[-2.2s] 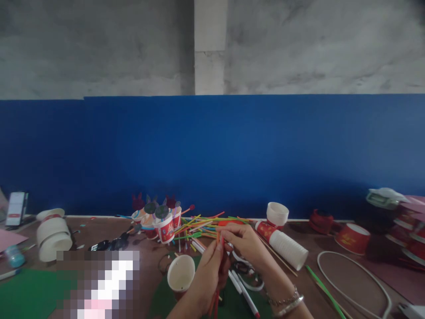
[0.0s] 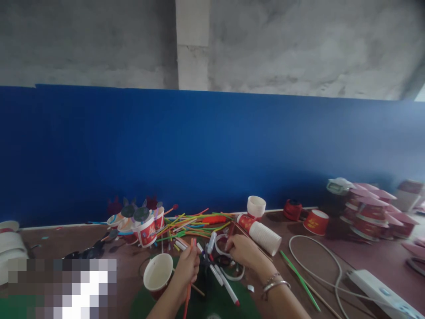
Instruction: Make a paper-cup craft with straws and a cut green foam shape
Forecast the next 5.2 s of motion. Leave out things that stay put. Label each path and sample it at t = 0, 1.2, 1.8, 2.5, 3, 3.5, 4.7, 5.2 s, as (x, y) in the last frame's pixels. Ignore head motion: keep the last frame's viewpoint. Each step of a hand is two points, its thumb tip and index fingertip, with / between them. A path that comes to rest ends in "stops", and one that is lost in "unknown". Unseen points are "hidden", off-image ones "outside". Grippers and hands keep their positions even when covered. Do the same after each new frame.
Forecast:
bunch of orange and red straws: (190, 276) (189, 266) (192, 261) (197, 258) (197, 257) (193, 254) (192, 252) (187, 264)
roll of clear tape: (214, 316) outside (213, 263) (212, 254) (213, 254) (207, 251) (207, 248) (209, 246)
left hand: (199, 240)/(199, 253) (195, 237)/(198, 246) (205, 239)/(209, 247) (212, 256)/(210, 255) (213, 258)/(208, 258) (212, 253)/(207, 250) (215, 254)/(208, 247) (205, 246)/(204, 241)
right hand: (236, 249)/(228, 250) outside (213, 256)/(216, 261) (207, 252)/(211, 256) (215, 256)/(216, 262) (209, 253)/(212, 259) (208, 249)/(213, 261) (214, 251)/(211, 258)

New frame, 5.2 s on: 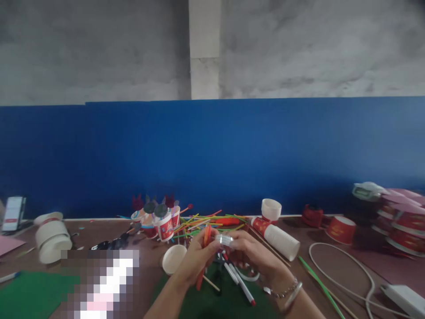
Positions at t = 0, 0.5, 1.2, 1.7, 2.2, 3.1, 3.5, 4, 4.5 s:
bunch of orange and red straws: (203, 255) (207, 246) (203, 252) (204, 247) (202, 247) (206, 247) (200, 249) (211, 249) (204, 249)
left hand: (220, 239)/(218, 237) (229, 249)/(227, 245) (224, 242)/(221, 238) (227, 247)/(224, 239) (221, 242)/(220, 236) (223, 242)/(224, 236) (218, 238)/(218, 231) (226, 248)/(229, 241) (223, 244)/(223, 238)
right hand: (228, 245)/(226, 251) (224, 246)/(229, 257) (225, 244)/(229, 256) (220, 243)/(230, 255) (226, 244)/(224, 253) (223, 240)/(223, 251) (229, 244)/(226, 251) (219, 242)/(222, 251) (228, 243)/(225, 253)

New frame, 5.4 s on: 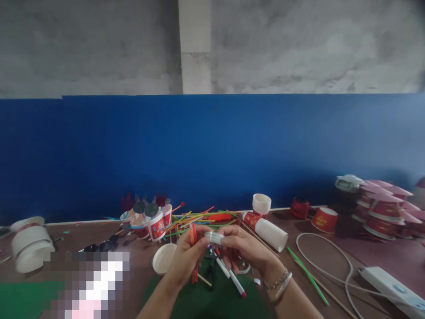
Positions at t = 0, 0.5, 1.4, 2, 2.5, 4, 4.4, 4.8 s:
bunch of orange and red straws: (194, 252) (192, 251) (192, 251) (190, 251) (191, 257) (192, 261) stops
roll of clear tape: (214, 239) (214, 240) (214, 241) (213, 244) (216, 251) (215, 245) (215, 244) (214, 241)
left hand: (208, 237)/(209, 232) (211, 240)/(211, 234) (208, 237)/(210, 233) (210, 242)/(208, 241) (209, 253)/(211, 248) (209, 248)/(206, 247) (214, 246)/(207, 245) (217, 244)/(209, 245)
right hand: (218, 240)/(218, 247) (217, 242)/(218, 251) (222, 244)/(217, 252) (215, 245)/(215, 253) (216, 251)/(219, 255) (225, 241)/(220, 249) (215, 248)/(218, 248) (213, 246)/(210, 239)

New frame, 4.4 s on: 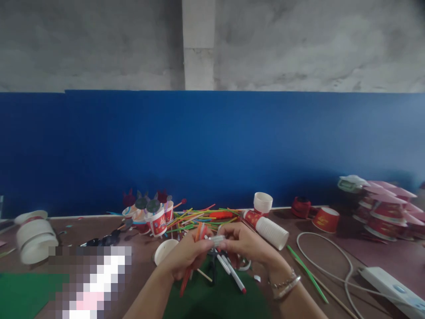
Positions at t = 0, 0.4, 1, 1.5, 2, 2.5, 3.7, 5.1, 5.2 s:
left hand: (216, 243)/(209, 241) (219, 241)/(210, 242) (212, 241)/(207, 245) (213, 246)/(208, 247) (209, 245)/(202, 245) (209, 241)/(203, 243) (212, 244)/(205, 246) (210, 252)/(205, 249) (210, 252)/(207, 248)
right hand: (217, 245)/(220, 245) (215, 242)/(212, 236) (215, 247)/(224, 252) (212, 250)/(222, 256) (215, 249)/(218, 253) (214, 250)/(213, 246) (213, 249)/(216, 247) (215, 253)/(218, 253) (215, 252)/(218, 251)

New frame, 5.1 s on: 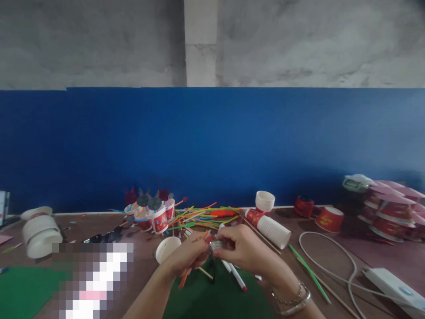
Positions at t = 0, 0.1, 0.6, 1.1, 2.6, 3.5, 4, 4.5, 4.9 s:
bunch of orange and red straws: (194, 259) (194, 259) (196, 259) (195, 260) (194, 250) (190, 243) (192, 247) (197, 258) (208, 259)
roll of clear tape: (216, 246) (217, 246) (219, 244) (217, 246) (224, 249) (206, 233) (207, 234) (228, 215) (224, 222)
left hand: (211, 251)/(206, 247) (211, 250)/(208, 246) (213, 243)/(207, 246) (210, 248)/(206, 245) (217, 240)/(216, 236) (206, 218)/(201, 226) (208, 218)/(202, 229) (204, 223)/(210, 226) (218, 230)/(219, 238)
right hand: (216, 252)/(219, 251) (216, 250)/(219, 249) (217, 250)/(221, 248) (219, 251)/(223, 252) (223, 245)/(227, 251) (219, 217)/(216, 226) (210, 234)/(207, 216) (225, 214)/(222, 215) (218, 221)/(220, 213)

